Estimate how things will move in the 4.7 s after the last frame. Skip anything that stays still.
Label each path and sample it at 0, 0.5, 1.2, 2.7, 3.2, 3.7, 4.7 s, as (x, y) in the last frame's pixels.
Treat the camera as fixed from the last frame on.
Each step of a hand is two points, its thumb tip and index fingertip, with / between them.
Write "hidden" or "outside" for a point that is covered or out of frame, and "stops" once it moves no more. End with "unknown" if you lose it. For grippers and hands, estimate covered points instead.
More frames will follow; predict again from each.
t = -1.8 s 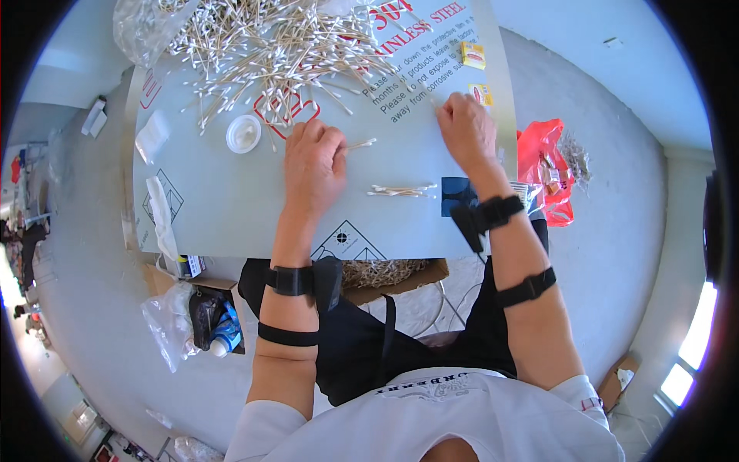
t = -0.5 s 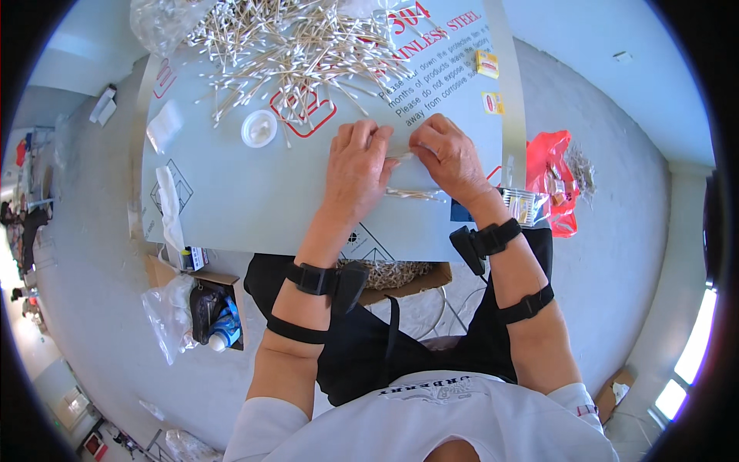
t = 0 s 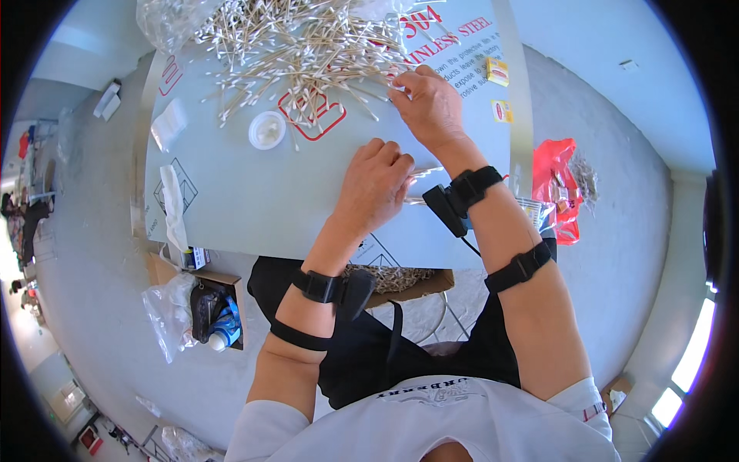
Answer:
bunch of cotton swabs: (416, 200) (416, 200) (416, 200) (416, 200) (426, 184) (422, 171) (420, 170)
left hand: (405, 178)/(406, 171) (406, 177)/(407, 172) (404, 176)/(405, 172) (416, 187)/(409, 142) (436, 214)/(422, 156) (416, 162)/(389, 116) (426, 194)/(402, 143)
right hand: (391, 91)/(399, 83) (406, 84)/(419, 93) (421, 98)/(425, 103) (433, 167)/(440, 160) (460, 179)/(460, 178) (480, 172)/(469, 153) (440, 163)/(447, 161)

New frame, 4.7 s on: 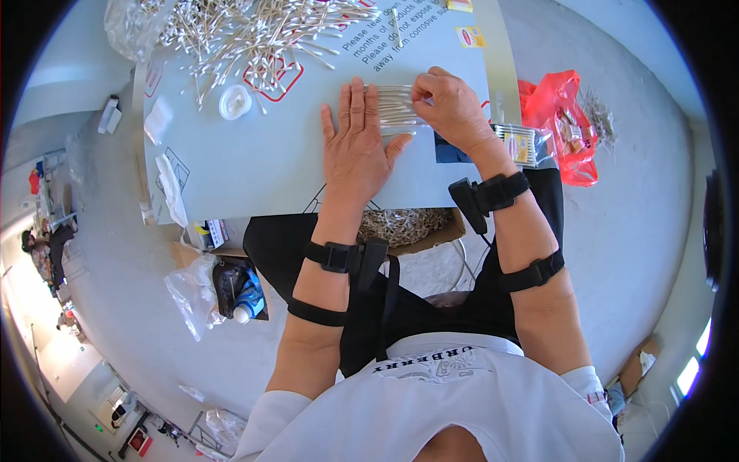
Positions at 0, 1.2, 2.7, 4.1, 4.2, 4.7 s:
bunch of cotton swabs: (390, 110) (392, 108) (424, 126) (463, 144) stops
left hand: (405, 134)/(369, 87) (406, 137)/(369, 89) (391, 100)/(384, 76) (435, 118)/(416, 87) (427, 118)/(410, 89) (467, 172)/(449, 118)
right hand: (414, 101)/(422, 98) (420, 69)/(436, 74) (456, 99)/(443, 81) (495, 120)/(481, 100) (503, 121)/(487, 100) (465, 220)/(467, 217)

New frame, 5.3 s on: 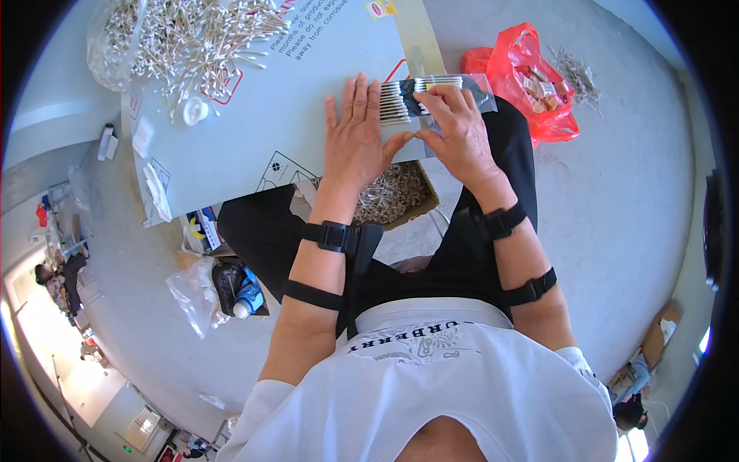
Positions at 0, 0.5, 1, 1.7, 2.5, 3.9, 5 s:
bunch of cotton swabs: (387, 102) (386, 102) (397, 98) (407, 97) (421, 97) hidden hidden
clear swab packet with yellow label: (451, 92) (458, 92) (444, 95) (442, 96) (444, 93) (435, 89) (435, 89)
right hand: (423, 131)/(420, 100) (408, 119)/(398, 87) (435, 113)/(442, 72) (466, 68)/(456, 70) (455, 70)/(450, 87) (304, 66)/(306, 62) (334, 111)/(327, 96)

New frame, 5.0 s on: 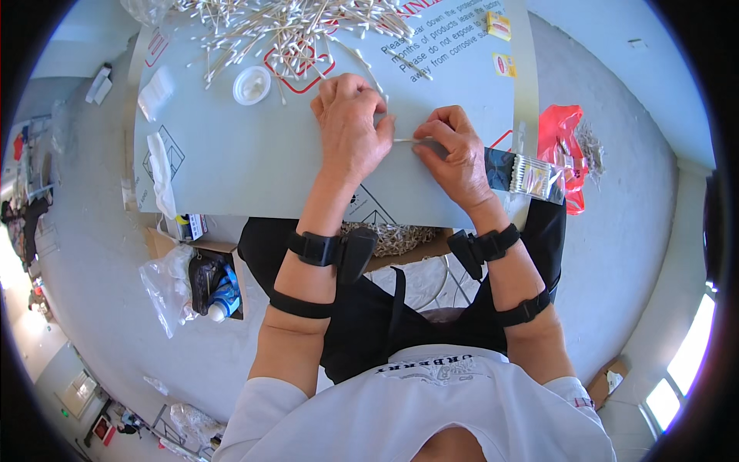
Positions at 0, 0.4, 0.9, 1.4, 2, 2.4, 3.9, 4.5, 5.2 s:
left hand: (388, 119)/(380, 115) (408, 154)/(396, 132) (400, 168)/(396, 136) (394, 166)/(387, 129) (395, 163)/(392, 128) (397, 154)/(386, 122) (388, 130)/(390, 88) (359, 102)/(360, 63) (397, 115)/(386, 75)
right hand: (421, 151)/(423, 134) (430, 103)/(437, 90) (423, 75)/(425, 71) (426, 128)/(425, 122) (372, 69)/(381, 65) (391, 79)/(396, 78) (415, 75)/(417, 71) (396, 51)/(398, 48) (442, 241)/(440, 238)

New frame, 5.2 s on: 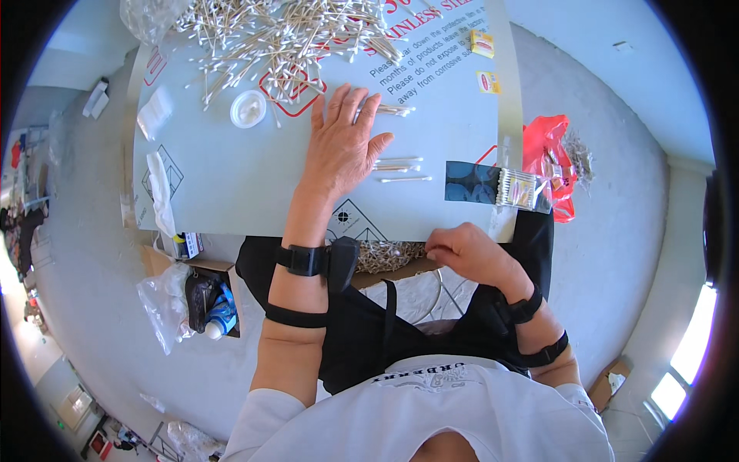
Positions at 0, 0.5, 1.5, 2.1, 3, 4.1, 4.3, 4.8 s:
bunch of cotton swabs: (398, 167) (404, 160) (404, 157) (404, 158) (400, 160) (448, 176) (451, 171) (451, 165)
left hand: (387, 135)/(375, 96) (405, 180)/(399, 138) (402, 173)/(400, 134) (396, 170)/(399, 135) (402, 174)/(395, 122) (452, 209)/(446, 156) (455, 206)/(446, 151) (455, 191)/(446, 139)
right hand: (433, 255)/(432, 252) (417, 87)/(420, 86) (407, 80)/(412, 85) (398, 73)/(393, 83) (414, 134)/(412, 134) (500, 158)/(482, 139) stops

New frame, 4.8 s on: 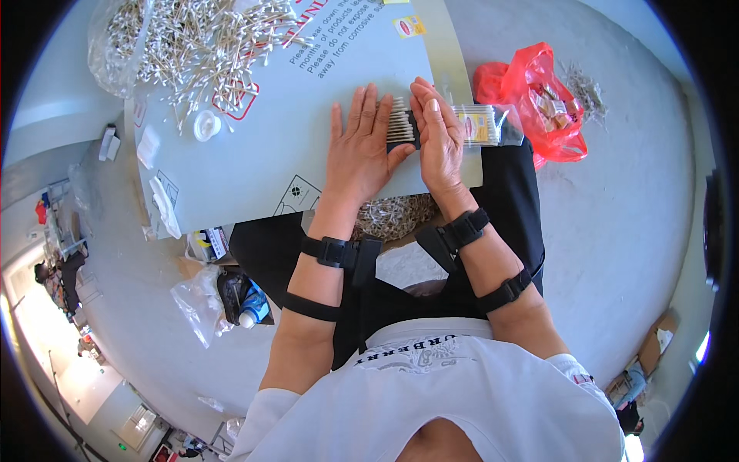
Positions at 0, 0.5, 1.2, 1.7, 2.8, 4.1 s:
left hand: (409, 145)/(384, 97) (379, 130)/(365, 93) (354, 113)/(356, 109) (391, 124)/(373, 79) (352, 110)/(345, 89) (401, 150)/(381, 105)
right hand: (433, 101)/(417, 84) (426, 90)/(411, 75) (418, 92)/(406, 80) (425, 91)/(409, 81) (425, 98)/(413, 82) (421, 113)/(422, 110)

